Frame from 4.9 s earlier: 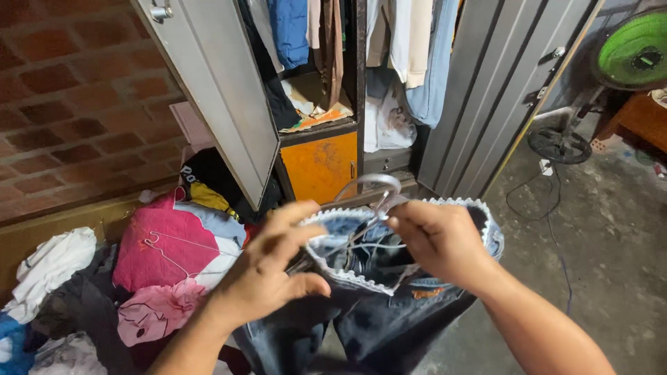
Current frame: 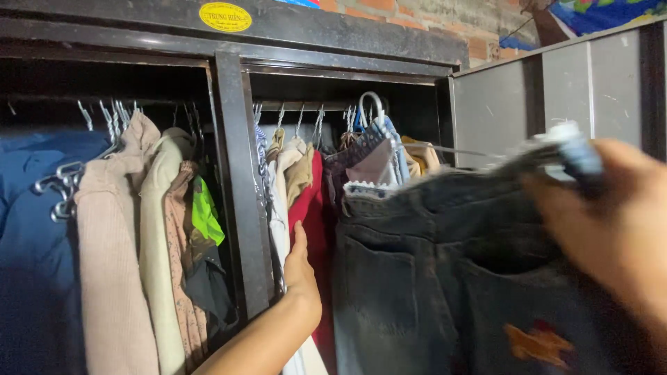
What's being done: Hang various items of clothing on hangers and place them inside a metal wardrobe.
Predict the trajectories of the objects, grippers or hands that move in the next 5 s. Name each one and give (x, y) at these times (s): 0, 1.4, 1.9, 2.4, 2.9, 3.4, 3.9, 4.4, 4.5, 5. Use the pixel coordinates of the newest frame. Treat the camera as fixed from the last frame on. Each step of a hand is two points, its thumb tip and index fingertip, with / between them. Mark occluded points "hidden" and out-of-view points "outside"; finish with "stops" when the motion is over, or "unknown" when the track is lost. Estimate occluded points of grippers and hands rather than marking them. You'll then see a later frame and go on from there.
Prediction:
dark jeans with white lace trim: (469, 276) (393, 306) (371, 282) (353, 244) (342, 242) (344, 248) (355, 258) (362, 257) stops
metal clothes hanger: (388, 141) hidden hidden (331, 127) (318, 131) (328, 135) (346, 138) stops
bunch of white, cream and red tops: (297, 229) (304, 250) (280, 243) (276, 230) (272, 230) (281, 229) (304, 240) (308, 277) (311, 278) (321, 314)
left hand: (295, 290)/(300, 266) (367, 204)/(342, 181) (319, 209)/(300, 190) (337, 268)/(327, 236) (298, 294)/(298, 271) (311, 284)/(304, 263) (328, 313)/(327, 279) outside/(337, 347) (359, 373)/(336, 321) outside/(330, 374)
right hand: (559, 183)/(571, 169) (370, 239)/(386, 243) (381, 217)/(375, 211) (346, 152)/(341, 162) (348, 169)/(346, 177) (346, 165)/(353, 177) (339, 189)/(344, 180) (361, 324)/(396, 277) (380, 309)/(396, 275) outside/(434, 374)

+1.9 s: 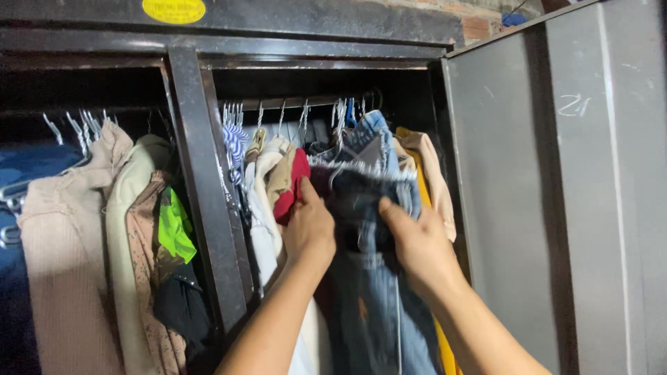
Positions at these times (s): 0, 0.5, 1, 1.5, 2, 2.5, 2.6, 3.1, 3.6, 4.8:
dark jeans with white lace trim: (375, 271) (358, 233) (349, 232) (352, 237) (363, 247) stops
metal clothes hanger: hidden (309, 108) (305, 117) (320, 121) (331, 121) (331, 121) (331, 121) (331, 121) hidden hidden
bunch of white, cream and red tops: (281, 234) (282, 223) (279, 223) (287, 222) (305, 230) (313, 265) (313, 265) (319, 300) outside outside
left hand: (323, 199)/(303, 181) (345, 258)/(334, 226) (307, 285)/(307, 262) (319, 274)/(312, 254) (334, 303)/(332, 269) outside/(348, 336) (371, 363)/(343, 311) outside/(337, 363) outside unknown
right hand: (381, 203)/(374, 197) (345, 139)/(340, 149) (350, 156)/(350, 165) (349, 153)/(358, 165) (341, 178)/(347, 168) (370, 313)/(403, 265) (390, 298)/(405, 262) outside/(450, 362) outside unknown

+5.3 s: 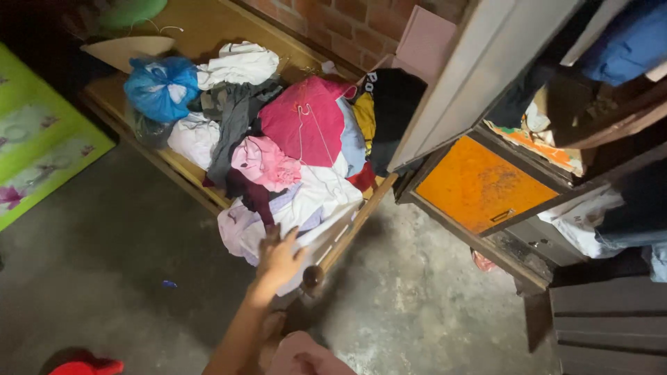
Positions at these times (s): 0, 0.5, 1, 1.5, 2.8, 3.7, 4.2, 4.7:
pink cartoon-print pants: (266, 164) (266, 164) (268, 175) (277, 189) (283, 173) (354, 173) (359, 185) (449, 273)
left hand: (307, 247)/(298, 223) (250, 202)/(243, 191) (258, 182)/(255, 175) (275, 199)/(271, 189) (264, 134)/(278, 137) (302, 84)/(321, 96) (353, 101)/(387, 113) (372, 184)/(387, 168)

